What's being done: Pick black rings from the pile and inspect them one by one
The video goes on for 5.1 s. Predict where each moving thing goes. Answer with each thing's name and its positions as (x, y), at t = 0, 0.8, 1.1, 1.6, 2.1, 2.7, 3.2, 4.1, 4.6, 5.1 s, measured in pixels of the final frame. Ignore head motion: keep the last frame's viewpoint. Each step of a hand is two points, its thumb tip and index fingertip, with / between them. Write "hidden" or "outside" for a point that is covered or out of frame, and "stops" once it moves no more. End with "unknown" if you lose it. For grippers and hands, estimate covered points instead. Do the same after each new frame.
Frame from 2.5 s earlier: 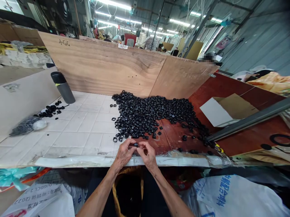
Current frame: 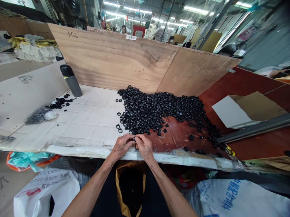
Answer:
black plastic ring: (134, 139) (133, 138) (133, 148) hidden hidden hidden hidden hidden hidden hidden
black plastic ring: (121, 131) (121, 131) (121, 131) (122, 132) (132, 138) (135, 138) (135, 138) hidden hidden hidden
black plastic ring: hidden hidden hidden hidden hidden hidden hidden (126, 133) (129, 133) (132, 135)
left hand: (134, 141)/(136, 138) (133, 141)/(134, 137) (131, 151)/(135, 149) (122, 133)/(121, 130) (130, 140)/(133, 136) (133, 140)/(134, 137) (134, 141)/(135, 139) (128, 135)/(126, 133) (129, 136)/(127, 134) (132, 139)/(132, 136)
right hand: (136, 138)/(135, 138) (136, 140)/(135, 141) (135, 145)/(135, 150) (148, 134)/(148, 132) (138, 139)/(136, 135) (136, 139)/(135, 136) (136, 140)/(134, 139) (130, 146)/(132, 144) (133, 139)/(132, 134) (133, 138)/(132, 135)

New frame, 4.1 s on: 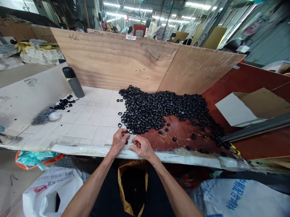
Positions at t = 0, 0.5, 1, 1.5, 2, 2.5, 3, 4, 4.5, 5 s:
black plastic ring: (127, 132) (130, 132) (133, 135) (133, 135) (132, 136) (133, 135) (132, 136) hidden hidden hidden
left hand: (130, 134)/(128, 132) (130, 136)/(128, 133) (133, 138)/(133, 135) (134, 139)/(134, 137) (134, 138)/(134, 137) (133, 138)/(132, 135) (133, 139)/(134, 137) (130, 138)/(132, 135) (133, 141)/(135, 137) (132, 139)/(132, 134)
right hand: (132, 145)/(133, 143) (134, 138)/(133, 133) (134, 137)/(134, 134) (135, 135)/(135, 137) (134, 135)/(135, 141) (135, 136)/(134, 141) (134, 138)/(134, 138) (142, 137)/(139, 134) (145, 135)/(144, 130) (140, 135)/(141, 133)

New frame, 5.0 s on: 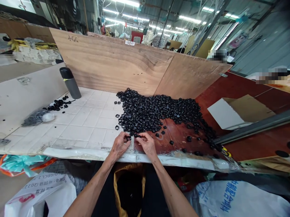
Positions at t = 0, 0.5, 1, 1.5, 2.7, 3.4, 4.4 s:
left hand: (129, 141)/(129, 137) (131, 143)/(131, 138) (132, 144)/(132, 138) stops
right hand: (138, 138)/(138, 136) (137, 141)/(137, 136) (138, 141)/(139, 142) (137, 142)/(135, 139) (137, 138)/(135, 137) (135, 140)/(133, 141) (135, 142)/(133, 140)

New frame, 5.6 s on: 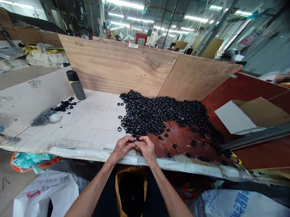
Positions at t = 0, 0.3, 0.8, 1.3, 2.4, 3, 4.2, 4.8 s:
black plastic ring: (135, 140) (135, 141) (134, 140) (134, 141) (134, 140) (135, 161) hidden hidden
left hand: (135, 144)/(135, 141) (135, 144)/(135, 140) (135, 144)/(135, 141) (135, 144)/(135, 142) (134, 143)/(134, 140) (134, 159)/(134, 159) (137, 143)/(135, 138) (138, 143)/(139, 140)
right hand: (136, 142)/(137, 139) (136, 143)/(135, 140) (135, 141)/(137, 147) (136, 143)/(136, 142) (137, 142)/(137, 146) (138, 153)/(139, 157) (139, 142)/(137, 140) (139, 141)/(138, 140)

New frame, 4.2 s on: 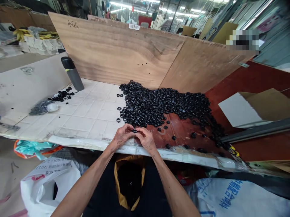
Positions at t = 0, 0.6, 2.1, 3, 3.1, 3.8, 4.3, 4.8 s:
black plastic ring: (135, 131) (136, 132) (134, 130) (133, 130) (134, 130) (133, 155) hidden hidden
small black plastic piece: hidden hidden hidden hidden hidden hidden (156, 139) (144, 133)
left hand: (135, 134)/(133, 130) (137, 134)/(137, 131) (135, 133)/(133, 132) (134, 132)/(132, 131) (134, 132)/(132, 131) (133, 159)/(131, 158) (135, 129)/(135, 126) (131, 131)/(132, 132)
right hand: (137, 134)/(135, 132) (137, 133)/(136, 132) (137, 133)/(136, 132) (135, 134)/(136, 137) (136, 134)/(136, 134) (132, 159)/(134, 157) (156, 140)/(154, 137) (144, 134)/(142, 133)

